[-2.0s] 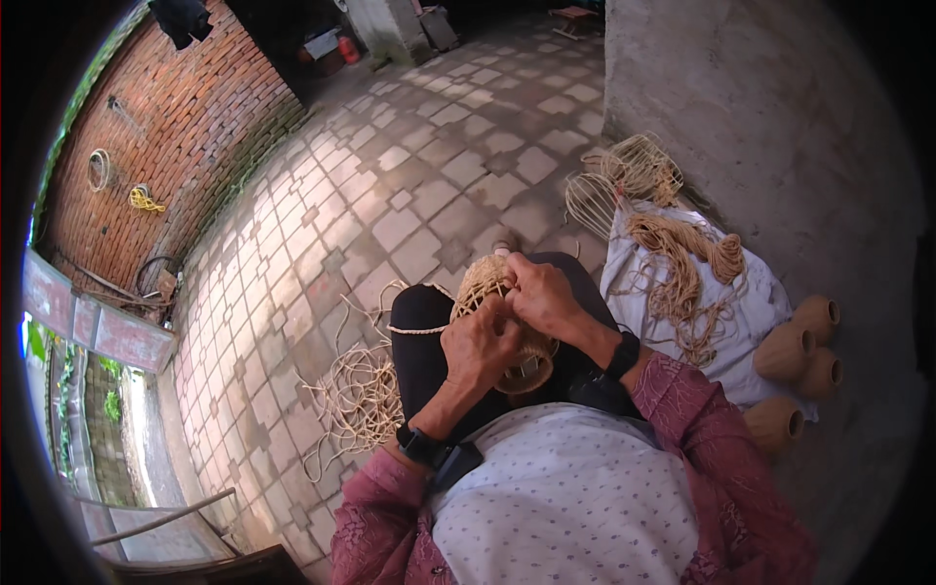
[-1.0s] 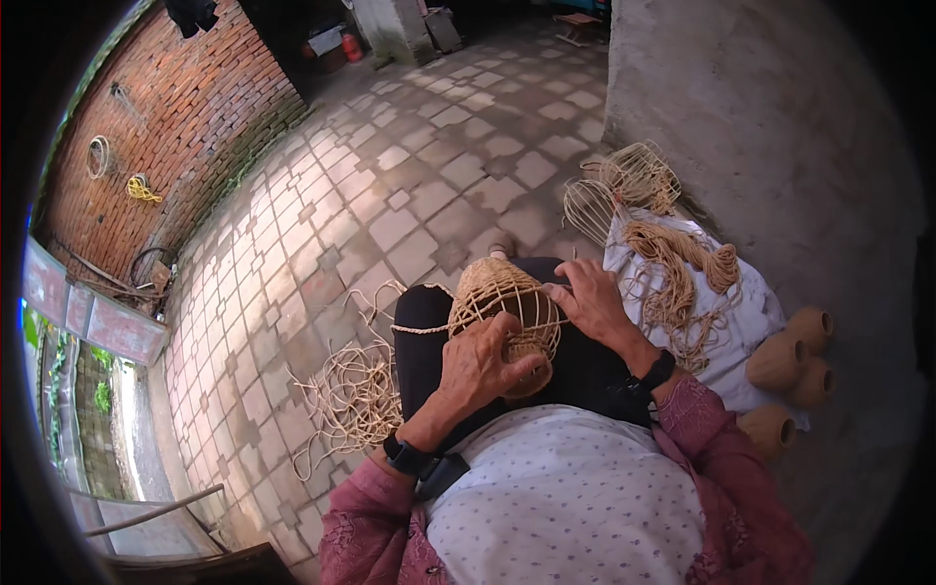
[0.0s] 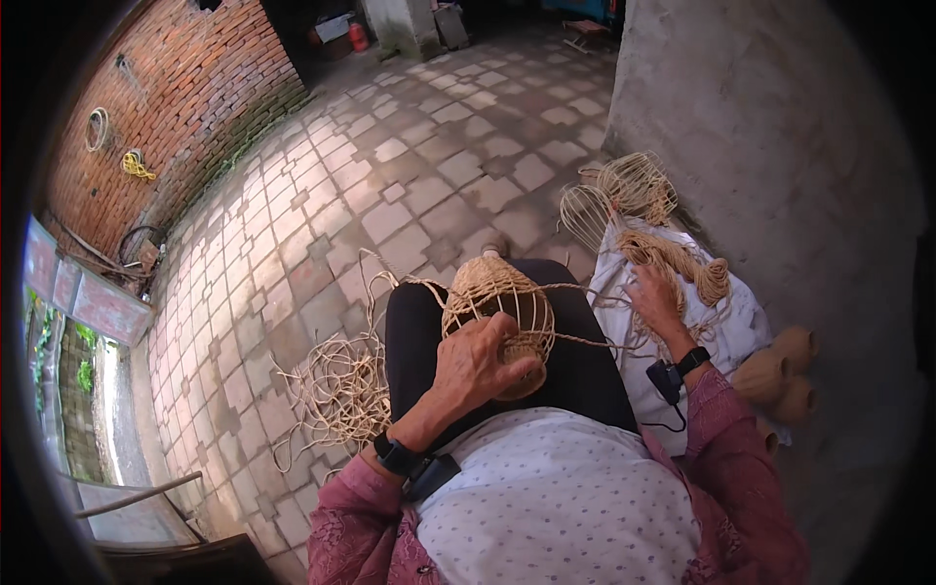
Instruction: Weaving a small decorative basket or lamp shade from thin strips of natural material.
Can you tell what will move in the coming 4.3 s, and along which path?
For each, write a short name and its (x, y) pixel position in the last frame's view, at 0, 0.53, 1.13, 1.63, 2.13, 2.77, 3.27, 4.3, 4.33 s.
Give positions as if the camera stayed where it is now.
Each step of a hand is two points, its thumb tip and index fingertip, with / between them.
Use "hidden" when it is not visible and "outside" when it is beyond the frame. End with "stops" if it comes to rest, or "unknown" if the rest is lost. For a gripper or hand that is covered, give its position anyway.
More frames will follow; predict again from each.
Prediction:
long tan weaving cord: (597, 294) (608, 298) (576, 298) (572, 329) (533, 264) (532, 278) (526, 312) (585, 311) (586, 308)
left hand: (534, 362)/(508, 334) (534, 362)/(508, 335) (516, 317)/(520, 308) (484, 301)/(487, 296) (487, 314)/(491, 318) (494, 315)/(500, 319) (499, 323)/(507, 324) (478, 333)/(482, 342) (478, 333)/(481, 343)
right hand: (627, 287)/(632, 271) (678, 303)/(684, 302) (613, 305)/(618, 305) (717, 364)/(714, 366) (535, 282)/(536, 286) (540, 278)/(546, 269) (533, 306)/(539, 306) (696, 297)/(707, 286) (676, 293)/(688, 279)

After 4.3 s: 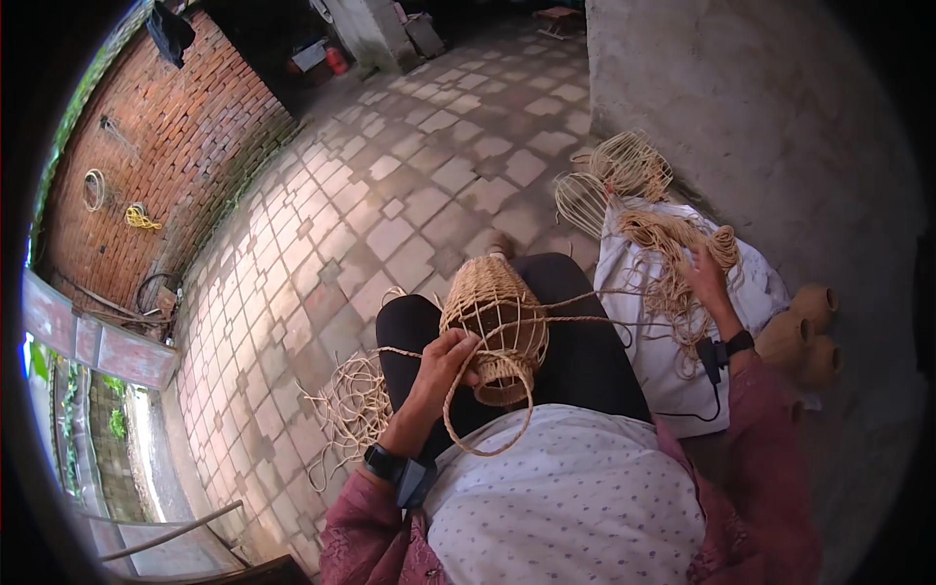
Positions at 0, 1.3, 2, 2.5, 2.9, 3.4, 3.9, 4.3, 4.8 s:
long tan weaving cord: (582, 298) (555, 309) (573, 328) (562, 330) (559, 297) (544, 266) (536, 268) stops
left hand: (473, 339)/(478, 348) (470, 356)/(477, 356) (501, 377)/(492, 340) (500, 370)/(488, 340) (505, 316)/(507, 304) (489, 317)/(493, 309) (485, 330)/(483, 315) (485, 335)/(484, 333) (496, 343)/(497, 328)
right hand: (678, 269)/(688, 253) (566, 296)/(547, 306) (563, 326)/(557, 342) (571, 323)/(572, 335) (549, 296)/(551, 297) (514, 306)/(521, 294) (516, 304)/(513, 296) (517, 329)/(505, 331) (513, 313)/(514, 308)

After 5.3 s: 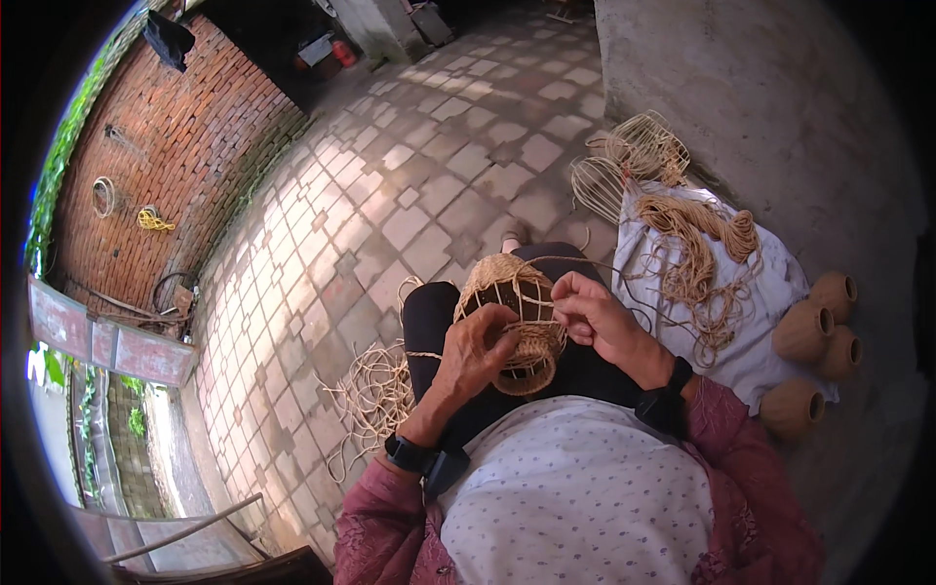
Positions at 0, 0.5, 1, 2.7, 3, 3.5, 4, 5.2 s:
long tan weaving cord: (562, 263) (565, 297) (573, 291) (542, 303) (542, 296) (553, 291) (613, 275) (608, 313)
left hand: (515, 336)/(513, 323) (492, 326)/(499, 319) (538, 326)/(535, 317) (524, 326)/(522, 325) (526, 324)/(523, 323) (528, 324)/(526, 323) (530, 325)/(528, 323) (502, 315)/(504, 305)
right hand: (560, 303)/(559, 298) (576, 302)/(572, 298) (590, 296)/(588, 298) (556, 300)/(572, 297) (554, 297)/(569, 291) (566, 295)/(576, 285) (658, 282)/(665, 271) (704, 284)/(708, 291)

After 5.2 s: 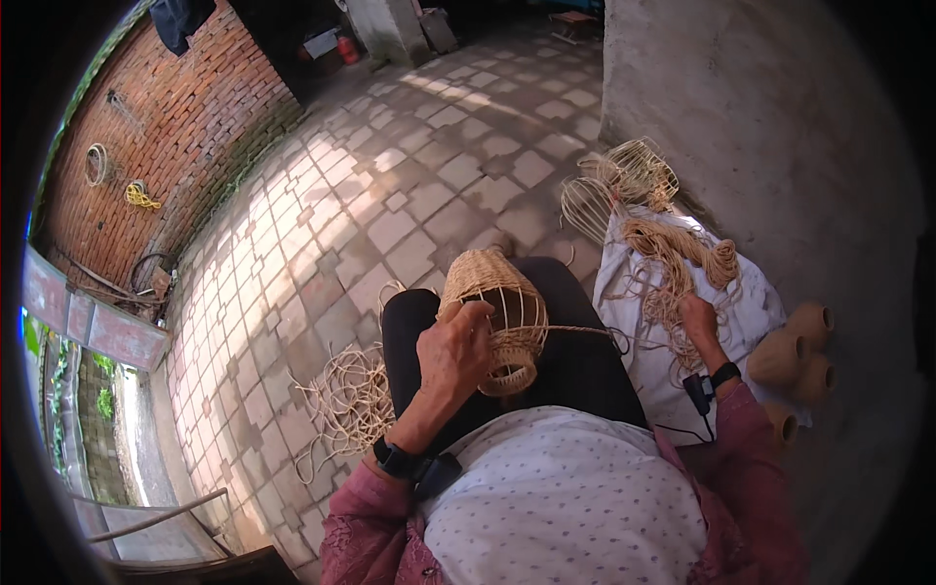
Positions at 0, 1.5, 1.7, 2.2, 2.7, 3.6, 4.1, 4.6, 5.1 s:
long tan weaving cord: (588, 331) (517, 293) (517, 295) (526, 328) (577, 309) (589, 303) (569, 307) (579, 312) (583, 332)
left hand: (490, 323)/(493, 313) (479, 311)/(473, 315) (489, 314)/(475, 319) (474, 319)/(472, 324) (464, 336)/(460, 344) (469, 336)/(473, 346) (467, 336)/(472, 349) (469, 337)/(472, 350) (466, 338)/(465, 347)
right hand: (684, 307)/(688, 314) (525, 292)/(531, 287) (524, 304)/(533, 302) (518, 312)/(527, 321) (659, 289)/(660, 296) (747, 281)/(754, 287) (599, 308)/(583, 315) (624, 287)/(608, 301) (629, 312)/(617, 326)

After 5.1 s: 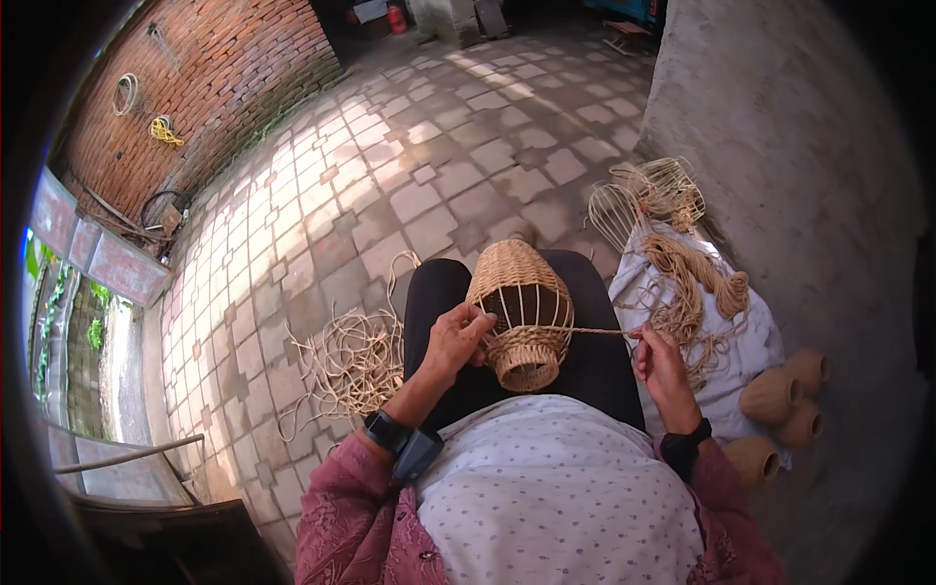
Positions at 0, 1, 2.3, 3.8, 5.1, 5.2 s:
long tan weaving cord: (600, 332) (592, 289) (553, 271) (581, 296) (569, 322) (566, 323)
left hand: (488, 316)/(484, 325) (532, 295)/(537, 292) (521, 295)/(523, 286) (495, 300)/(498, 297) (510, 311)/(518, 315) (511, 310)/(519, 315)
right hand: (647, 321)/(633, 332) (569, 308)/(567, 304) (551, 294)/(548, 289) (606, 299)/(616, 282) (571, 343)/(579, 343) (568, 343)/(576, 343)

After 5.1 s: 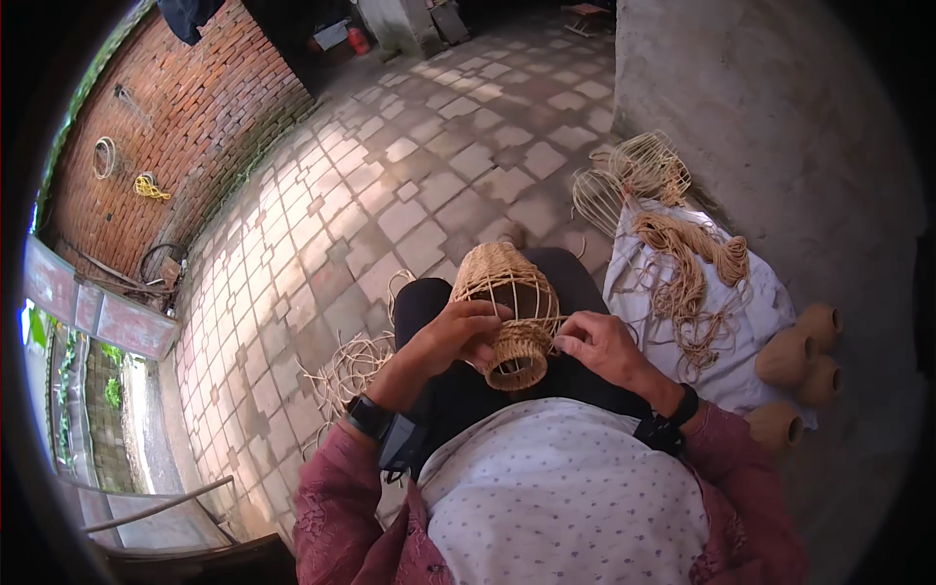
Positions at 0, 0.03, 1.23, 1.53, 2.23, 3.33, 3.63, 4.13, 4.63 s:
partly woven vase-shaped basket: (506, 310) (506, 310) (503, 290) (500, 291) (499, 291) (506, 315) stops
long tan weaving cord: (556, 320) (553, 322) (562, 285) (545, 270) (529, 275) (540, 284) (558, 299) (528, 273) (532, 285)
left hand: (495, 318)/(504, 321) (496, 318)/(505, 321) (513, 324)/(510, 324) (515, 323)/(510, 323) (507, 315)/(513, 319) (472, 342)/(478, 334) (474, 321)/(478, 317) (519, 312)/(511, 311) (516, 313)/(511, 303)
right hand: (561, 342)/(570, 340) (558, 342)/(567, 340) (540, 291)/(542, 290) (535, 298)/(537, 295) (530, 293)/(533, 279) (540, 322)/(531, 312) (567, 292)/(562, 302) (532, 273)/(532, 270) (534, 296)/(536, 281)

